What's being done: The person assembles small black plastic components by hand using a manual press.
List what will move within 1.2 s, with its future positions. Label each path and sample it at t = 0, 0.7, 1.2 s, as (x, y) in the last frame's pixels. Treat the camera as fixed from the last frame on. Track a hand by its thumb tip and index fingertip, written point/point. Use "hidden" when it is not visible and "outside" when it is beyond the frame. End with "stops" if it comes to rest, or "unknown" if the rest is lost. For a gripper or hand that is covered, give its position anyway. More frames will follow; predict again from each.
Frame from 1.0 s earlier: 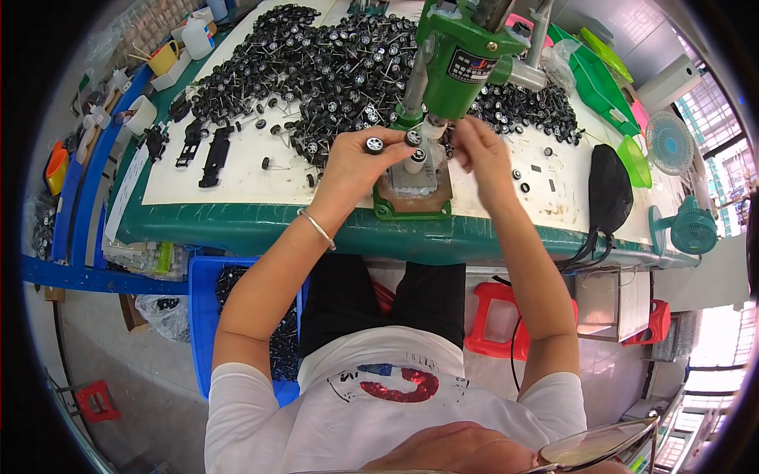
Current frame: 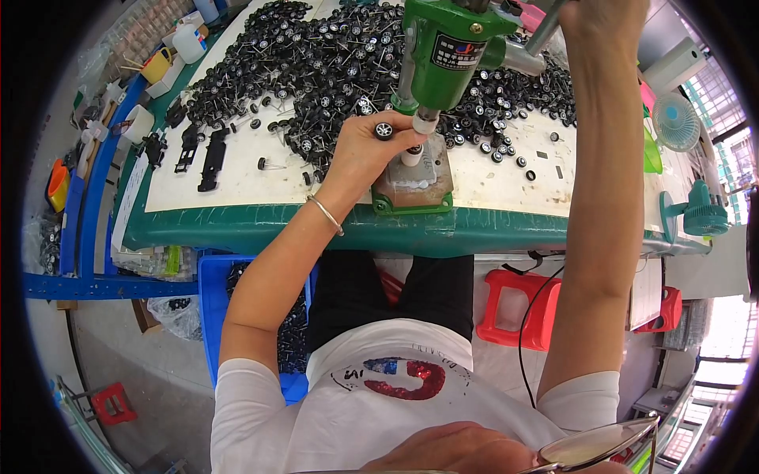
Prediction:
metal press lever: (547, 26) (559, 32) (530, 12)
black toy wheel with axle: (383, 130) (395, 136) (251, 154)
left hand: (419, 138)/(419, 130) (430, 136)/(432, 122) (275, 144)/(271, 146)

